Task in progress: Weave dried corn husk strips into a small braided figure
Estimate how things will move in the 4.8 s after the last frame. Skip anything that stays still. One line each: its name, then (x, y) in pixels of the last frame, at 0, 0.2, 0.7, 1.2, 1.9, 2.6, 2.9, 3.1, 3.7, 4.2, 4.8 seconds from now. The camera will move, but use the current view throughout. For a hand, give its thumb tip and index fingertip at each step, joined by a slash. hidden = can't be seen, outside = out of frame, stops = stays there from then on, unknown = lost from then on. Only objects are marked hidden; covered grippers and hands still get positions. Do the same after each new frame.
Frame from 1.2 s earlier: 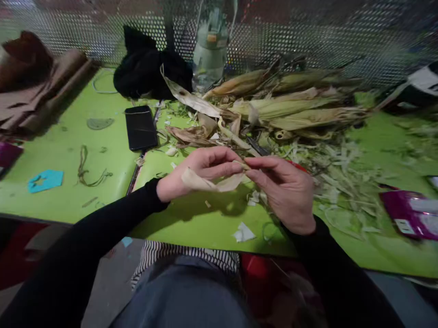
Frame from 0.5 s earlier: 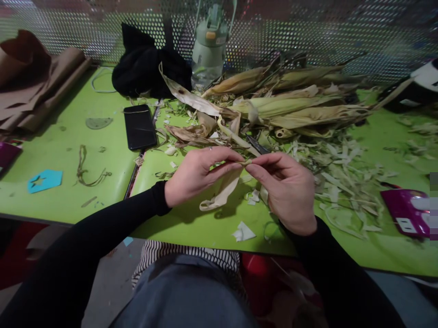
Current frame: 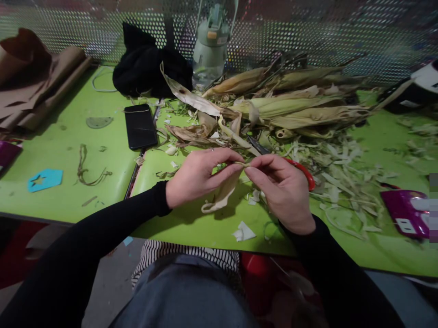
pale corn husk strip: (229, 187) (232, 189) (227, 186) (234, 189) (230, 188) (234, 191) (232, 191) (235, 191) (230, 191) (229, 193) (234, 195)
left hand: (243, 167)/(243, 164) (244, 170)/(243, 168) (247, 165)/(237, 171) (255, 172)/(235, 173) (249, 171)/(239, 173) (248, 174)/(237, 175) (243, 176)/(232, 179) (254, 179)/(235, 181) (242, 174)/(238, 175) (238, 178)/(233, 182) (244, 179)/(234, 183)
right hand: (243, 168)/(247, 168) (241, 169)/(247, 168) (245, 169)/(248, 168) (244, 179)/(234, 179) (245, 171)/(246, 171) (244, 175)/(240, 173) (243, 176)/(233, 174) (244, 180)/(231, 174) (240, 174)/(237, 167) (243, 181)/(236, 181) (244, 183)/(233, 180)

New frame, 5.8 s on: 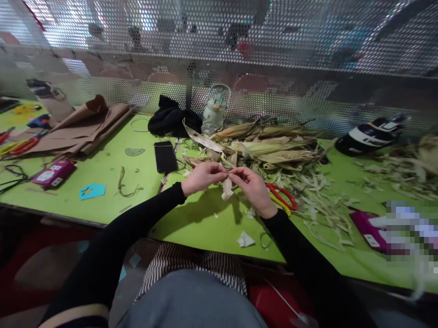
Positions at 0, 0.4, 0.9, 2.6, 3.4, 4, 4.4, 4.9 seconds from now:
pale corn husk strip: (227, 184) (227, 184) (223, 189) (222, 193) (220, 184) (220, 190) (221, 192) (227, 182)
red and yellow scissors: (271, 189) (271, 189) (271, 189) (271, 189) (265, 186) (257, 196) (256, 199) (270, 196)
left hand: (229, 176)/(226, 176) (227, 179)/(222, 180) (226, 182)/(226, 179) (223, 182)/(221, 184) (221, 173)/(220, 176) (221, 178)/(219, 180) (222, 183)/(221, 185) (227, 183)/(224, 185)
right hand: (228, 174)/(228, 174) (225, 182)/(227, 182) (226, 180)/(229, 179) (226, 183)/(224, 184) (275, 199)/(281, 198) (260, 210)/(263, 202) (259, 208)/(265, 208) (248, 187)/(244, 182)

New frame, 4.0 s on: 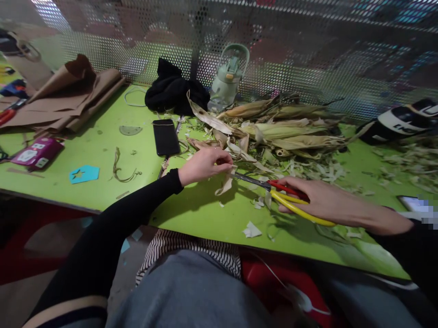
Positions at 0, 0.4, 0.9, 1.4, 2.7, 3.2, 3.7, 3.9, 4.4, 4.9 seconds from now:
pale corn husk strip: (229, 178) (229, 181) (239, 170) (235, 176) (237, 175) (241, 177) (239, 179) (237, 177) (238, 175) (243, 169)
red and yellow scissors: (270, 187) (269, 190) (286, 186) stops
left hand: (231, 165)/(229, 166) (232, 170)/(230, 172) (239, 171)/(235, 173) (235, 178)/(232, 179) (237, 179)/(235, 175) (241, 178)/(236, 177) (237, 179)/(238, 178) (237, 177)/(234, 178) (240, 178)/(237, 178) (190, 158)/(191, 159)
right hand: (273, 202)/(275, 192) (272, 200)/(277, 199) (263, 176)/(257, 170) (236, 176)/(236, 177) (239, 177)/(241, 176) (240, 178)/(240, 175) (240, 179)/(242, 180) (238, 177)/(240, 179) (237, 176)/(237, 174) (243, 170)/(245, 169)

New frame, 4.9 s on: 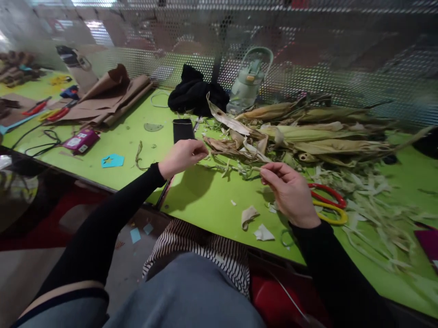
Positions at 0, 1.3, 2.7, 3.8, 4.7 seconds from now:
pale corn husk strip: (257, 169) (251, 176) (280, 168) (258, 175) (252, 175)
small tied corn husk figure: (209, 155) (258, 180) (257, 172) (264, 179) (258, 180)
left hand: (204, 154)/(205, 156) (262, 188)/(257, 177) (261, 173)/(256, 168) (265, 186)/(262, 174) (260, 187)/(258, 174)
right hand: (258, 169)/(260, 169) (264, 178)/(264, 177) (284, 173)/(284, 169) (270, 177)/(271, 176) (262, 177)/(263, 176)

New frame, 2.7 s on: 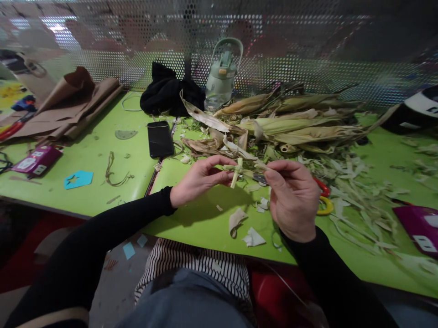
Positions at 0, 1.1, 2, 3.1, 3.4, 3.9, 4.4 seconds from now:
pale corn husk strip: (260, 165) (238, 175) (233, 175) (241, 186) (238, 176) (237, 182) (236, 180)
small tied corn husk figure: (237, 172) (244, 179) (239, 181) (239, 187) (236, 171) (241, 181) (240, 179)
left hand: (240, 174)/(236, 168) (245, 188)/(244, 173) (242, 188)/(239, 173) (251, 196)/(234, 187) (246, 175)/(228, 175) (243, 189)/(238, 183) (246, 187)/(238, 181)
right hand: (265, 170)/(265, 166) (251, 177)/(252, 175) (243, 176)/(244, 176) (244, 191)/(234, 187) (242, 185)/(238, 175) (241, 174)/(242, 180) (241, 174)/(242, 179)

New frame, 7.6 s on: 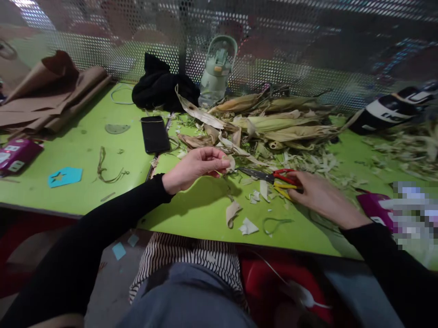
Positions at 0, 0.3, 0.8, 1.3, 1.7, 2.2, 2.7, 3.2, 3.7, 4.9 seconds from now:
pale corn husk strip: (228, 167) (223, 156) (221, 151) (222, 151) (221, 152) (225, 157) (231, 163) (231, 168) (234, 169) (233, 173)
red and yellow scissors: (271, 179) (297, 170) (252, 185) (244, 182) (245, 185) (267, 185) (289, 184) stops
small tied corn husk figure: (230, 164) (225, 154) (222, 148) (221, 148) (221, 148) (225, 156) (232, 163) (231, 168) (235, 169) (233, 173)
left hand: (233, 163)/(224, 162) (227, 153)/(218, 153) (224, 147)/(215, 147) (227, 154)/(215, 151) (227, 153)/(214, 151) (230, 157)/(222, 152) (234, 159)/(222, 160) (236, 167)/(225, 165) (238, 163)/(225, 168) (237, 173)/(227, 172)
right hand: (286, 189)/(285, 184) (297, 179)/(304, 177) (249, 205)/(246, 202) (238, 195)/(244, 201) (236, 195)/(253, 206) unknown

